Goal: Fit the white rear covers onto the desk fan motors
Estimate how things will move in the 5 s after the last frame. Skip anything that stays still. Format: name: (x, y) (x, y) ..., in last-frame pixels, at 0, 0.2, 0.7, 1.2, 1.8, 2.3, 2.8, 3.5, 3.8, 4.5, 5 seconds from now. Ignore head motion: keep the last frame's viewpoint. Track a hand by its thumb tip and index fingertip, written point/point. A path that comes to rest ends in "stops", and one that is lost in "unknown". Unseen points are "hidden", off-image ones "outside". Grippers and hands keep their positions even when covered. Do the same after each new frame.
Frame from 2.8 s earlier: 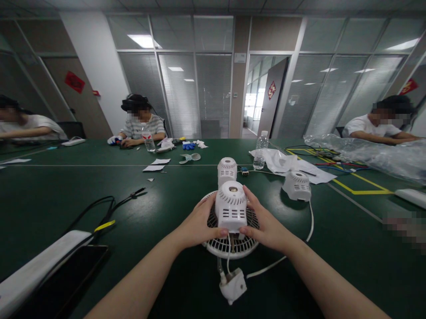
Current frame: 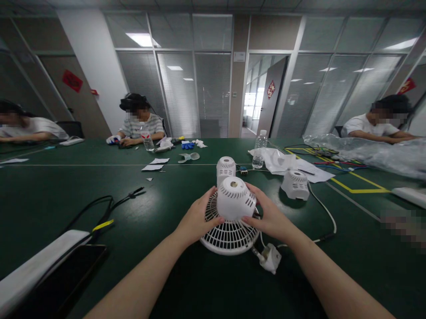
desk fan motor with round white grille: (230, 225) (229, 226) (227, 228) (225, 231) stops
left hand: (222, 217)/(216, 188) (222, 216)/(215, 185) (223, 218)/(215, 186) (223, 219)/(216, 187) (222, 220)/(219, 190) (221, 219)/(218, 189) (220, 222)/(216, 187) (221, 221)/(219, 187) (220, 222)/(218, 188) (223, 225)/(221, 189) (222, 218)/(221, 198)

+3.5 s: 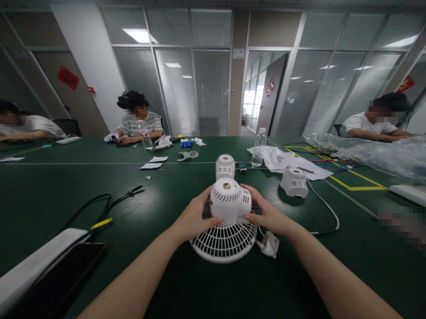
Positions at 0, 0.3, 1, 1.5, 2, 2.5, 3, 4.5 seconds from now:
left hand: (220, 219)/(218, 185) (219, 220)/(217, 186) (223, 222)/(220, 187) (221, 216)/(220, 195) stops

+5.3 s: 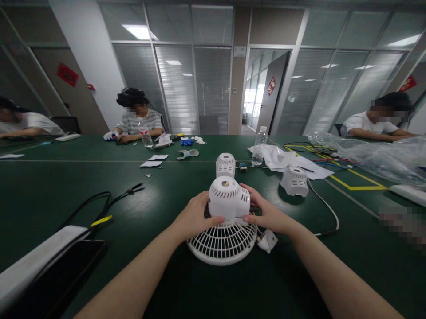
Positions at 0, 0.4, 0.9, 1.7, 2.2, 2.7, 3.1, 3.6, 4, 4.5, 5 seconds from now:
right hand: (243, 219)/(241, 184) (243, 223)/(238, 194) (249, 213)/(240, 198) (244, 212)/(239, 189) (244, 217)/(240, 193) (245, 220)/(240, 195) (244, 218)/(240, 197) (243, 223)/(239, 194) (242, 228)/(239, 189) (240, 219)/(239, 191) (239, 217)/(238, 189)

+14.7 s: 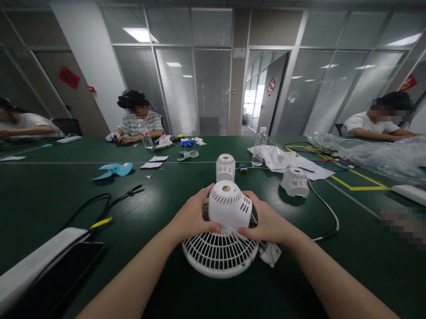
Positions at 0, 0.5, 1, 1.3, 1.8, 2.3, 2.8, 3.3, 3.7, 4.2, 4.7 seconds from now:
desk fan motor with round white grille: (221, 240) (225, 228) (225, 224) stops
left hand: (221, 228)/(218, 186) (220, 219)/(219, 192) (217, 212)/(215, 191) (218, 213)/(215, 192) (219, 216)/(216, 188) (216, 214)/(216, 192) (215, 211)/(216, 190) (225, 227)/(221, 190) (224, 231)/(225, 193) (203, 190)/(206, 181) (199, 190)/(201, 188)
right hand: (240, 231)/(236, 197) (239, 225)/(238, 193) (236, 222)/(237, 192) (239, 216)/(240, 189) (241, 212)/(239, 195) (242, 221)/(238, 189) (243, 224)/(239, 189) (242, 224)/(238, 191) (241, 229)/(239, 193) (255, 201)/(246, 181) (236, 235)/(237, 185)

